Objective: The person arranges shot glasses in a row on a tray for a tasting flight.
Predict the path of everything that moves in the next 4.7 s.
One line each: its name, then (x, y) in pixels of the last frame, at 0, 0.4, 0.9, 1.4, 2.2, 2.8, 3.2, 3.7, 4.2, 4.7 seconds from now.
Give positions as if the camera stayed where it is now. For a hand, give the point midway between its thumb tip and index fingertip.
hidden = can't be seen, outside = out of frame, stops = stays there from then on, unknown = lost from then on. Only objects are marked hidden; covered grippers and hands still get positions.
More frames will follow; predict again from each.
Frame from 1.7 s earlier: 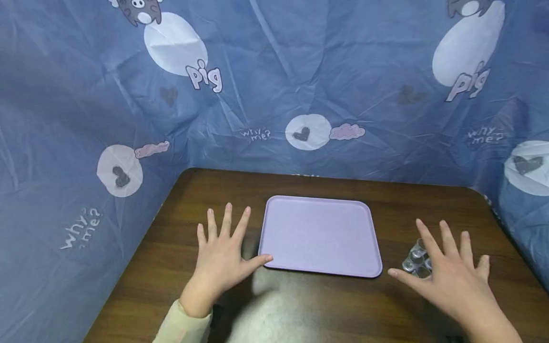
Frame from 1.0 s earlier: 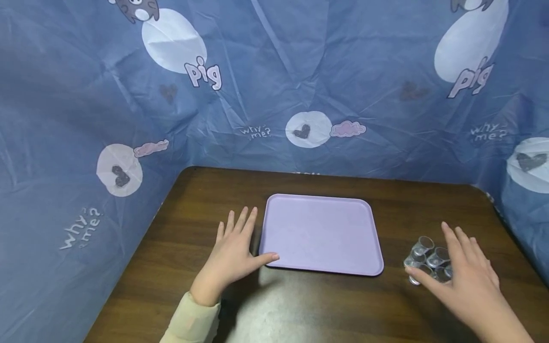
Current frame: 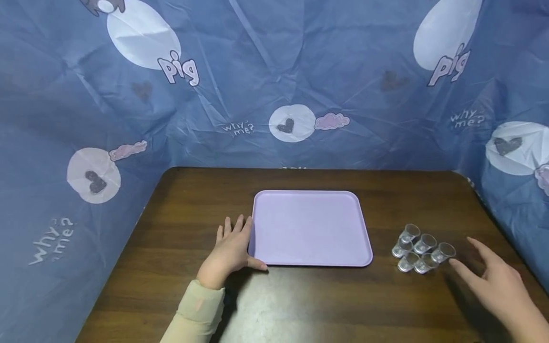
clear shot glass: (443, 252) (443, 252) (441, 253) (442, 253) (443, 230) (380, 224) (333, 221) (292, 222) (273, 223) (267, 223)
right hand: (448, 242) (433, 247) (429, 249) (431, 250) (427, 228) (368, 221) (325, 221) (287, 223) (269, 224) (263, 224)

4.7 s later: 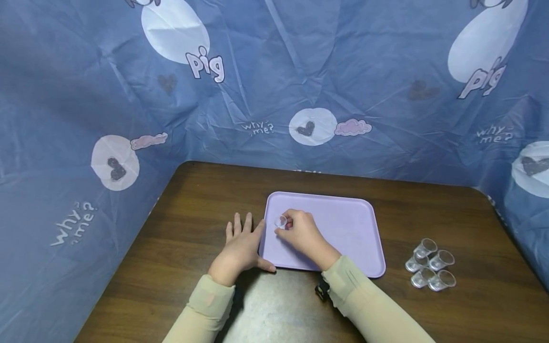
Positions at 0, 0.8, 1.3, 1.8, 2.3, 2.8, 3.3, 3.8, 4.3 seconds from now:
right hand: (276, 225) (284, 220) (306, 220) (351, 220) (397, 228) (419, 236) (444, 250) (439, 268) (431, 273)

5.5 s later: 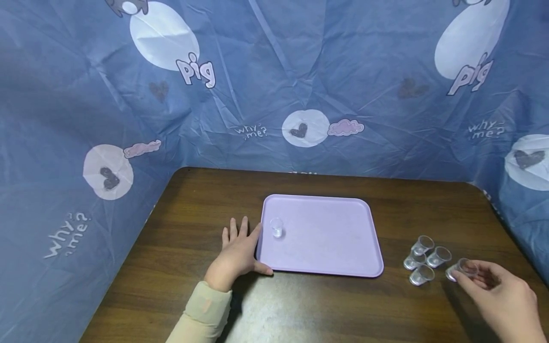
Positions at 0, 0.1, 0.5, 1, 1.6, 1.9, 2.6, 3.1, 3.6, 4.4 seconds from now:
clear shot glass: (458, 271) (457, 267) (436, 251) (376, 241) (339, 232) (325, 229) (303, 227) (296, 228) stops
right hand: (449, 264) (447, 262) (421, 246) (365, 238) (329, 231) (317, 229) (297, 226) (291, 227) (291, 226) (319, 221)

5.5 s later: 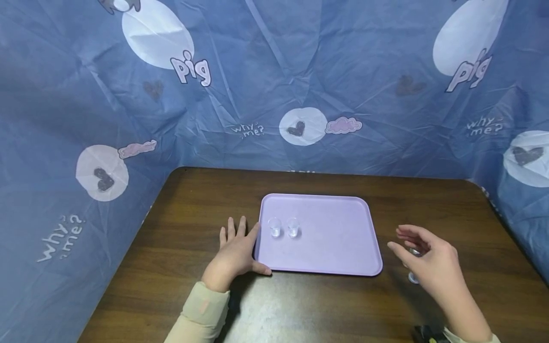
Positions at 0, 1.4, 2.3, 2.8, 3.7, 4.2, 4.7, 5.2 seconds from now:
clear shot glass: (414, 277) (414, 277) (422, 273) (421, 273) (431, 264) (415, 247) (389, 233) (359, 226)
right hand: (384, 232) (416, 256) (411, 271) (411, 271) (416, 261) (402, 245) (377, 232) (350, 228)

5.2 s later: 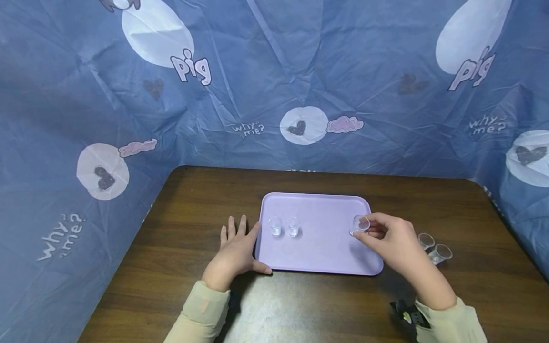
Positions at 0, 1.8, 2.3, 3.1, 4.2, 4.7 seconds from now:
clear shot glass: (359, 226) (311, 226) stops
right hand: (351, 227) (306, 227) (311, 224) (336, 218) (393, 227) (420, 229)

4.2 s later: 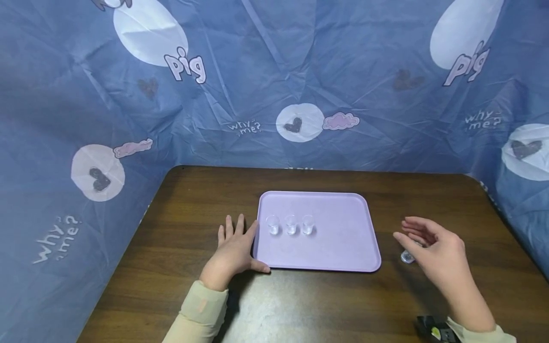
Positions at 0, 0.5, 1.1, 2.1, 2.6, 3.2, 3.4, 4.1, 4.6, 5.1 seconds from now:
clear shot glass: (434, 250) (434, 250) (434, 250) (435, 250) (435, 249) (446, 247) (451, 242) (441, 229) (402, 223) (367, 220)
right hand: (390, 224) (416, 225) (442, 234) (425, 245) (426, 247) (435, 243) (439, 239) (429, 225) (392, 219) (358, 220)

